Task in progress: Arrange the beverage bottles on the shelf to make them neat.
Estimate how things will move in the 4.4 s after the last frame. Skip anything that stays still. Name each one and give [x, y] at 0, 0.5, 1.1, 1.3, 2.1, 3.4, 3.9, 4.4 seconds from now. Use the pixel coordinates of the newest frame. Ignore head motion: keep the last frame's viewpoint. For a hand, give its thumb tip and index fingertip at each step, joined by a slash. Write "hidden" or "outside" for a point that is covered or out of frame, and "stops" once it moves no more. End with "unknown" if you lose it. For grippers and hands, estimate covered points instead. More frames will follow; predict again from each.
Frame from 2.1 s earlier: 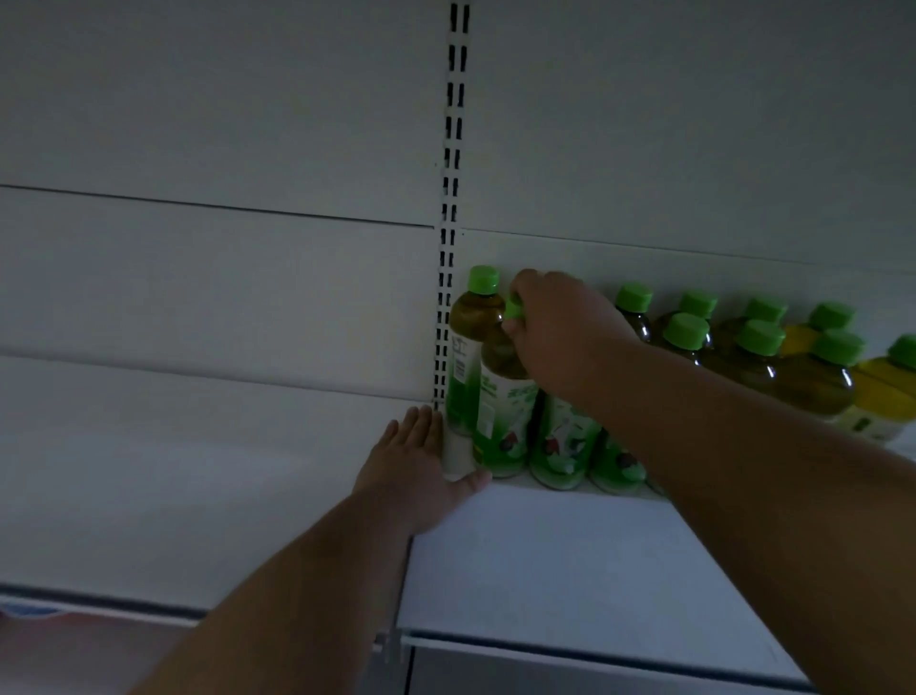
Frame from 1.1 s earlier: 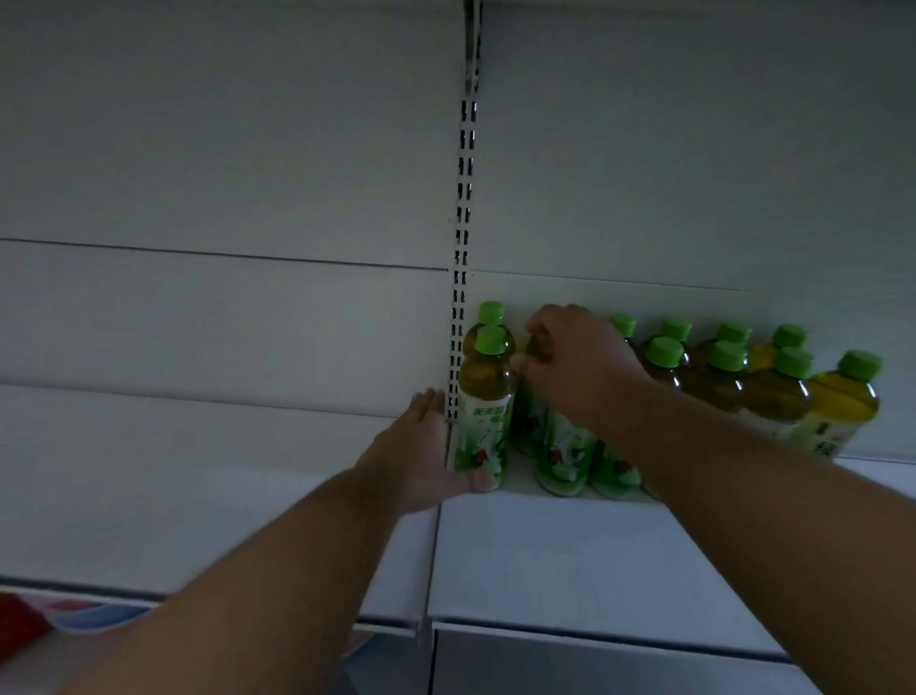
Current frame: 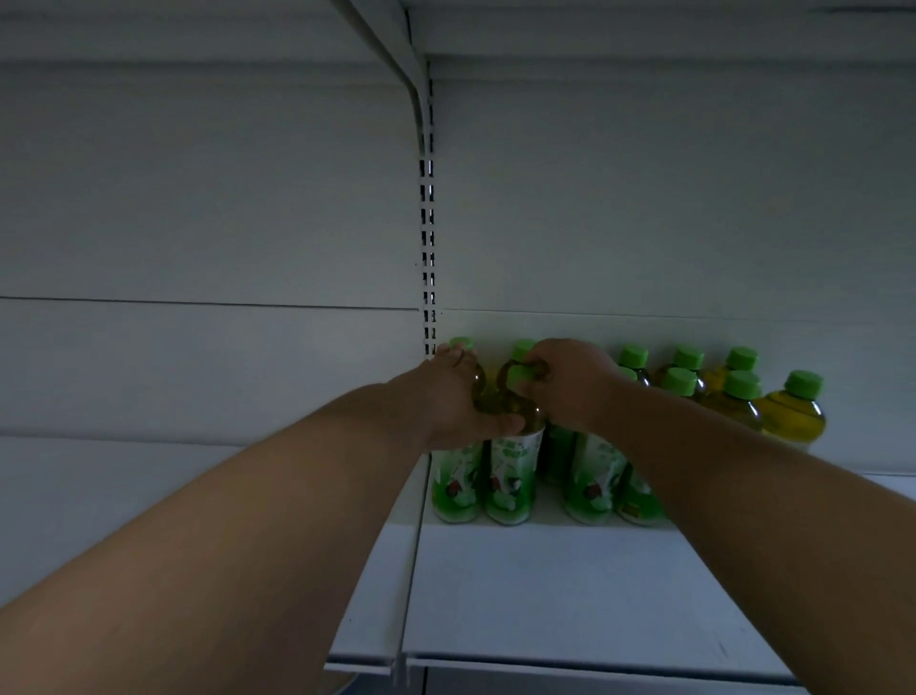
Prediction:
green-capped amber tea bottle: [597, 459] [602, 448] [571, 445] stops
green-capped amber tea bottle: [648, 461] [648, 461] [648, 461] [675, 439] [635, 444] [620, 459] stops
green-capped amber tea bottle: [730, 410] [730, 410] [730, 410] [730, 410] [730, 410] [685, 450] [667, 475] [667, 475]
green-capped yellow tea bottle: [789, 418] [789, 418] [789, 418] [789, 418] [789, 418] [789, 418] [774, 456] [740, 453]
left hand: [522, 422]/[473, 344] [554, 368]/[524, 336] [555, 372]/[524, 335] [569, 372]/[541, 325] [615, 377]/[587, 341] [682, 391]/[662, 344] [743, 392]/[719, 345] [739, 385]/[719, 346]
right hand: [516, 380]/[524, 367] [608, 377]/[608, 368] [567, 367]/[575, 364] [627, 359]/[618, 354] [637, 376]/[634, 366] [696, 387]/[687, 367] [793, 379]/[783, 357] [761, 382]/[750, 369]

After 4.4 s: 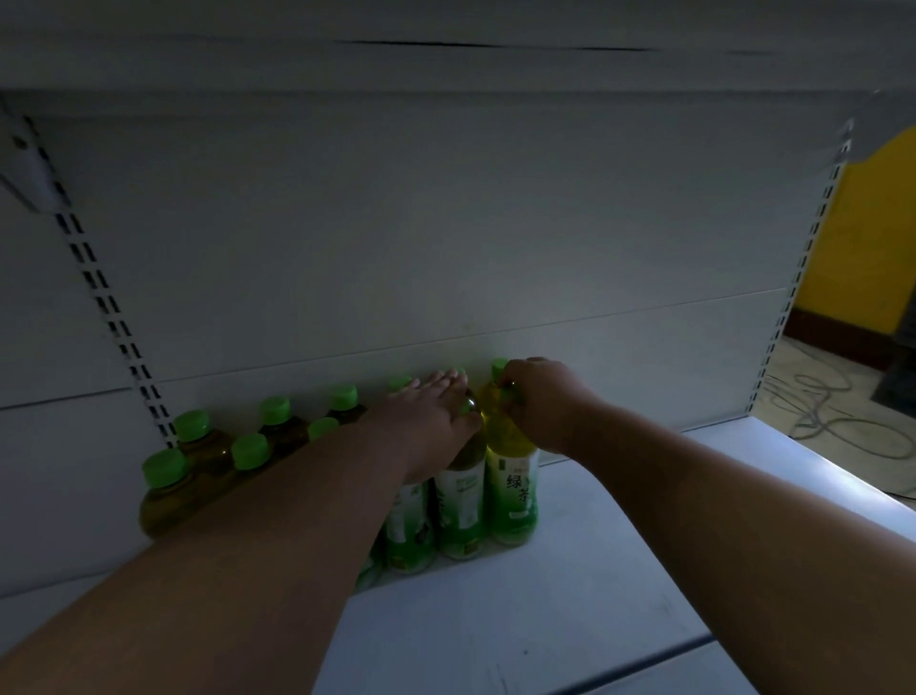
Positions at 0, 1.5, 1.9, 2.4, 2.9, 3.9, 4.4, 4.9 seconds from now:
green-capped yellow tea bottle: [512, 464] hidden [508, 490] stops
green-capped amber tea bottle: [282, 430] [265, 429] [254, 436] [267, 417] stops
green-capped amber tea bottle: [346, 407] hidden hidden [328, 421] [334, 416] hidden hidden hidden
green-capped amber tea bottle: [402, 387] hidden hidden hidden hidden [382, 406] [387, 403] hidden
left hand: [478, 406]/[468, 366] [223, 460]/[202, 404] [224, 461]/[203, 397] [254, 427]/[244, 384] [269, 420]/[270, 380] [360, 404]/[356, 372] [373, 401]/[361, 364] [414, 398]/[407, 366]
right hand: [507, 394]/[502, 381] [264, 415]/[263, 390] [252, 421]/[257, 395] [303, 393]/[304, 372] [335, 397]/[339, 387] [392, 388]/[396, 376] [426, 365]/[426, 353] [437, 382]/[432, 363]

